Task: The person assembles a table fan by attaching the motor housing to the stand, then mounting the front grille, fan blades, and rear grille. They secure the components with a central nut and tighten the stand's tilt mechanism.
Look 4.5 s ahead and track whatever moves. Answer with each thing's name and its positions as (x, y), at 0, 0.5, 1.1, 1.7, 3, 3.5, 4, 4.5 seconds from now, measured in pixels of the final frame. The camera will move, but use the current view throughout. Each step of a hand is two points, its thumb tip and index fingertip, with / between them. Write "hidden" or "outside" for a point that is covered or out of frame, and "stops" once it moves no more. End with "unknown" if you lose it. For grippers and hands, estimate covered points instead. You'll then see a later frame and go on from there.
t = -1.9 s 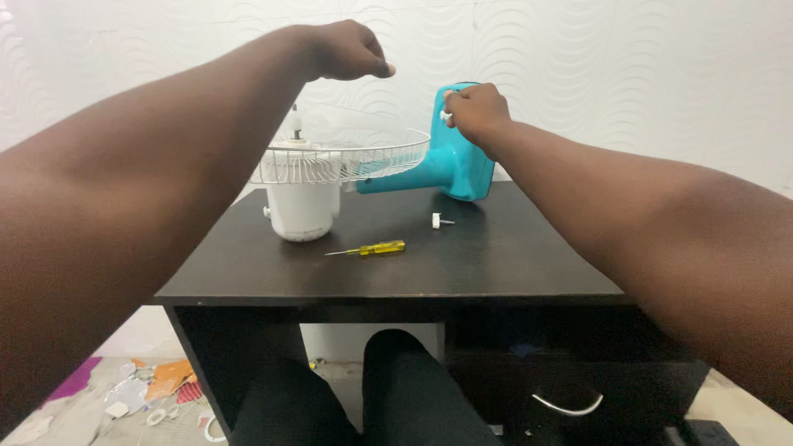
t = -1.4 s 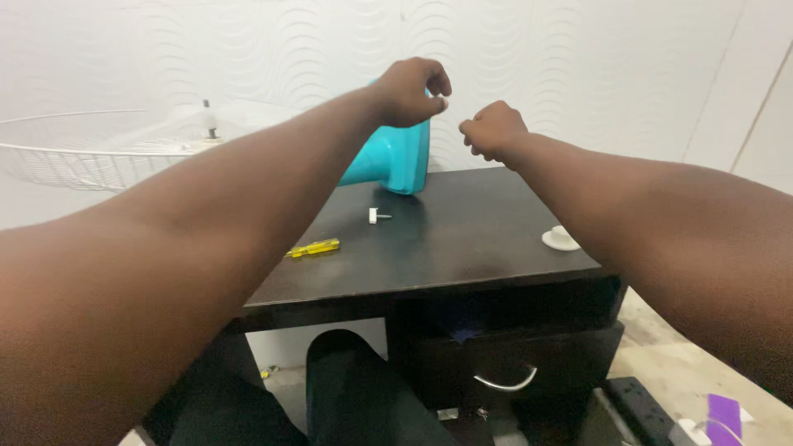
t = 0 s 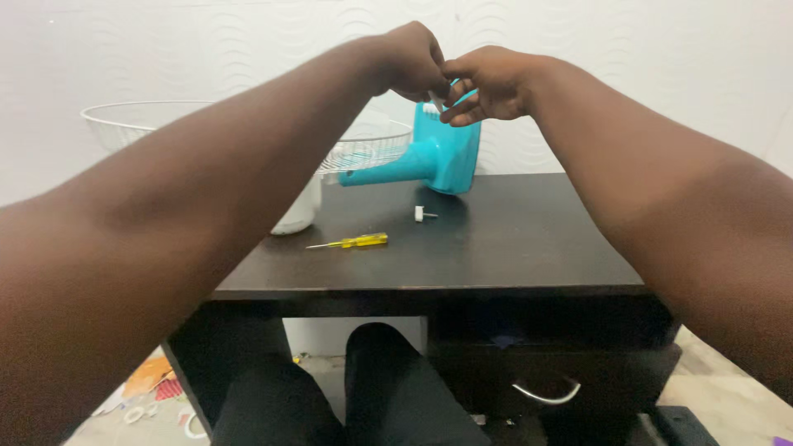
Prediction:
white round blade nut: (441, 102) (310, 72) (287, 83) (293, 86) stops
left hand: (442, 96)/(434, 87) (282, 87)/(277, 67) (284, 92)/(271, 85) (281, 104)/(277, 74) (284, 100)/(278, 77) stops
right hand: (435, 71)/(435, 93) (302, 65)/(311, 65) (289, 84)/(294, 86) (290, 82)/(300, 84) (292, 74)/(295, 79) (300, 66)/(311, 85) (307, 77)/(307, 85) (313, 73)/(312, 79)

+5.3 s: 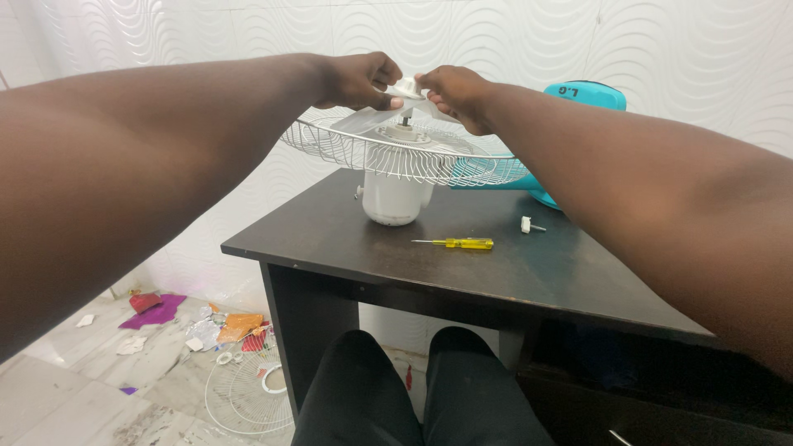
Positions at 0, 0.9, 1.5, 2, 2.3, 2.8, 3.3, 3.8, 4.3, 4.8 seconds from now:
right hand: (421, 79)/(422, 93) (418, 90)/(414, 90) (422, 94)/(417, 88) (422, 92)/(417, 88) (421, 90)/(417, 87) (424, 97)/(417, 91) (423, 92)/(419, 90) stops

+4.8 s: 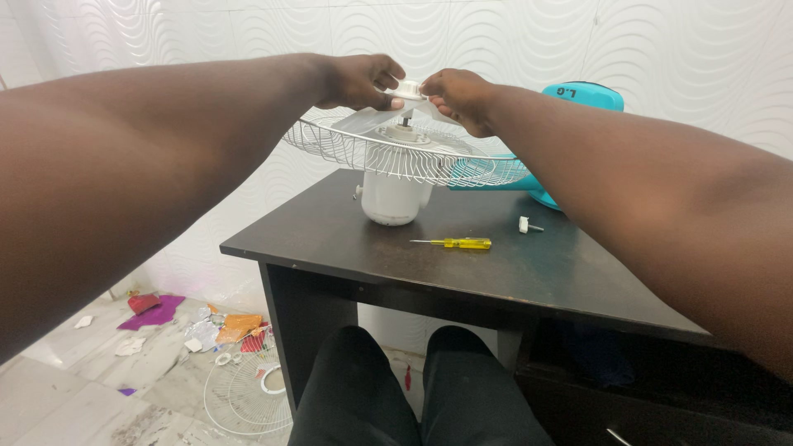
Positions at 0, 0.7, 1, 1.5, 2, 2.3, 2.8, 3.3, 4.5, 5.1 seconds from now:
left hand: (402, 105)/(395, 79) (404, 105)/(397, 89) (403, 105)/(398, 79) (404, 106)/(403, 84) (404, 106)/(402, 80) (404, 106)/(397, 89) (405, 106)/(397, 90) (404, 105)/(397, 92) (406, 106)/(403, 92) (406, 106)/(404, 94)

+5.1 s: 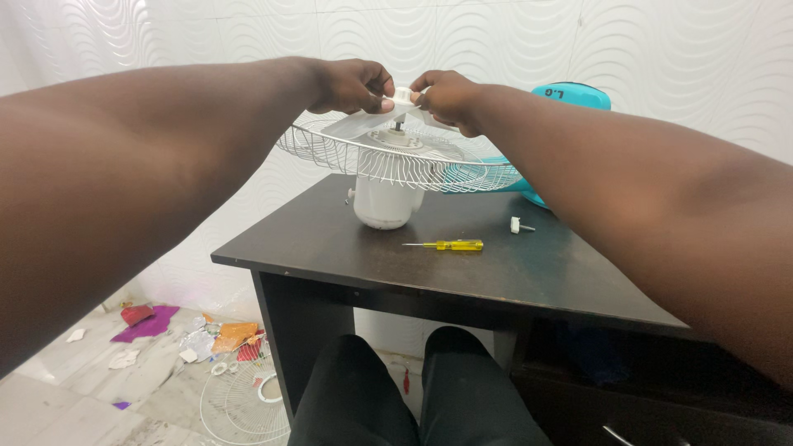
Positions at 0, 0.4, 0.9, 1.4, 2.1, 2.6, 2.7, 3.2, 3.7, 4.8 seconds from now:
left hand: (393, 109)/(390, 98) (396, 111)/(395, 88) (402, 107)/(394, 89) (409, 113)/(396, 90) (408, 109)/(395, 94) (408, 114)/(394, 89) (408, 113)/(394, 88) (406, 112)/(393, 90) (408, 108)/(395, 94) (412, 114)/(397, 90)

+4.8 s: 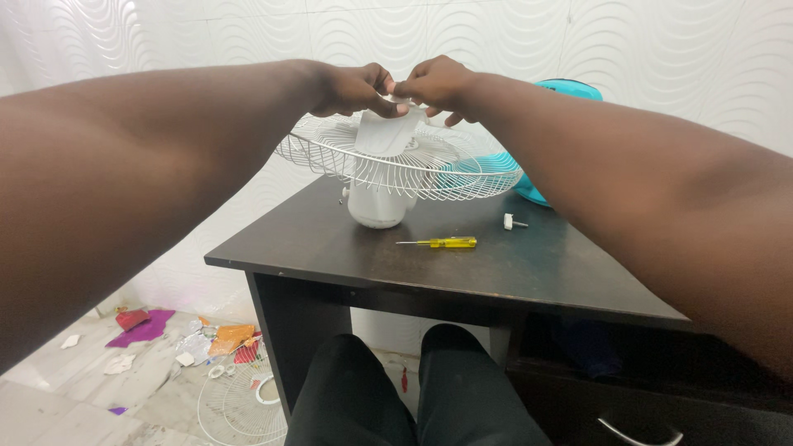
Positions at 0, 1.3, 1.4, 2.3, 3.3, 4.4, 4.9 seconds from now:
table fan with teal stand and white wire grille: (421, 172) (421, 172) (421, 172) (421, 172) (428, 168) (436, 74) (438, 76)
left hand: (406, 115)/(391, 92) (405, 113)/(388, 95) (405, 114)/(388, 96) (392, 110)/(374, 100) (256, 114)/(266, 129) unknown
right hand: (396, 93)/(411, 98) (397, 94)/(403, 96) (398, 96)/(401, 95) (519, 95)/(515, 98) (487, 184)/(494, 154) (457, 132)/(475, 117) (435, 130)/(464, 103)

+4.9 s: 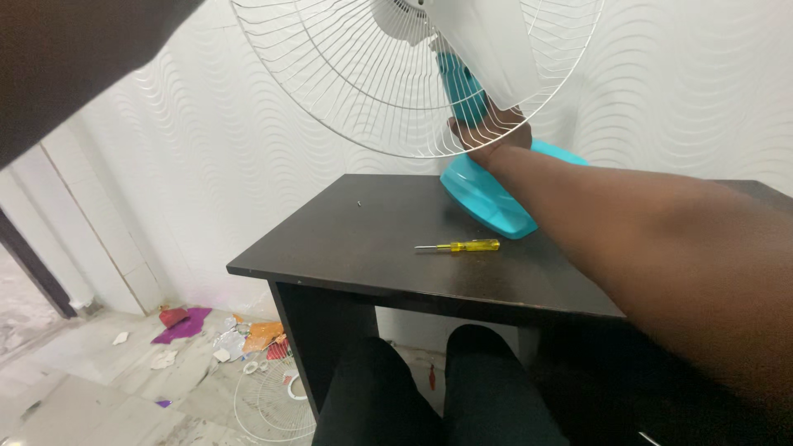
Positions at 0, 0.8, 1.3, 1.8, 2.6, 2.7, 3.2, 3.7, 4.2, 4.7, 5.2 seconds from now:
table fan with teal stand and white wire grille: (451, 64) (485, 73) (481, 88) (480, 86) (482, 99) (489, 103) (473, 94) (488, 111) (474, 109) (479, 89) (474, 83)
right hand: (450, 121)/(481, 90) (456, 121)/(482, 115) (458, 153)/(494, 133) (472, 194)/(495, 164) (468, 193)/(495, 167) (469, 191)/(501, 179) (469, 196)/(492, 188) (477, 190)/(502, 197) (461, 202)/(477, 196) (448, 201)/(491, 192) (421, 210)/(470, 206)

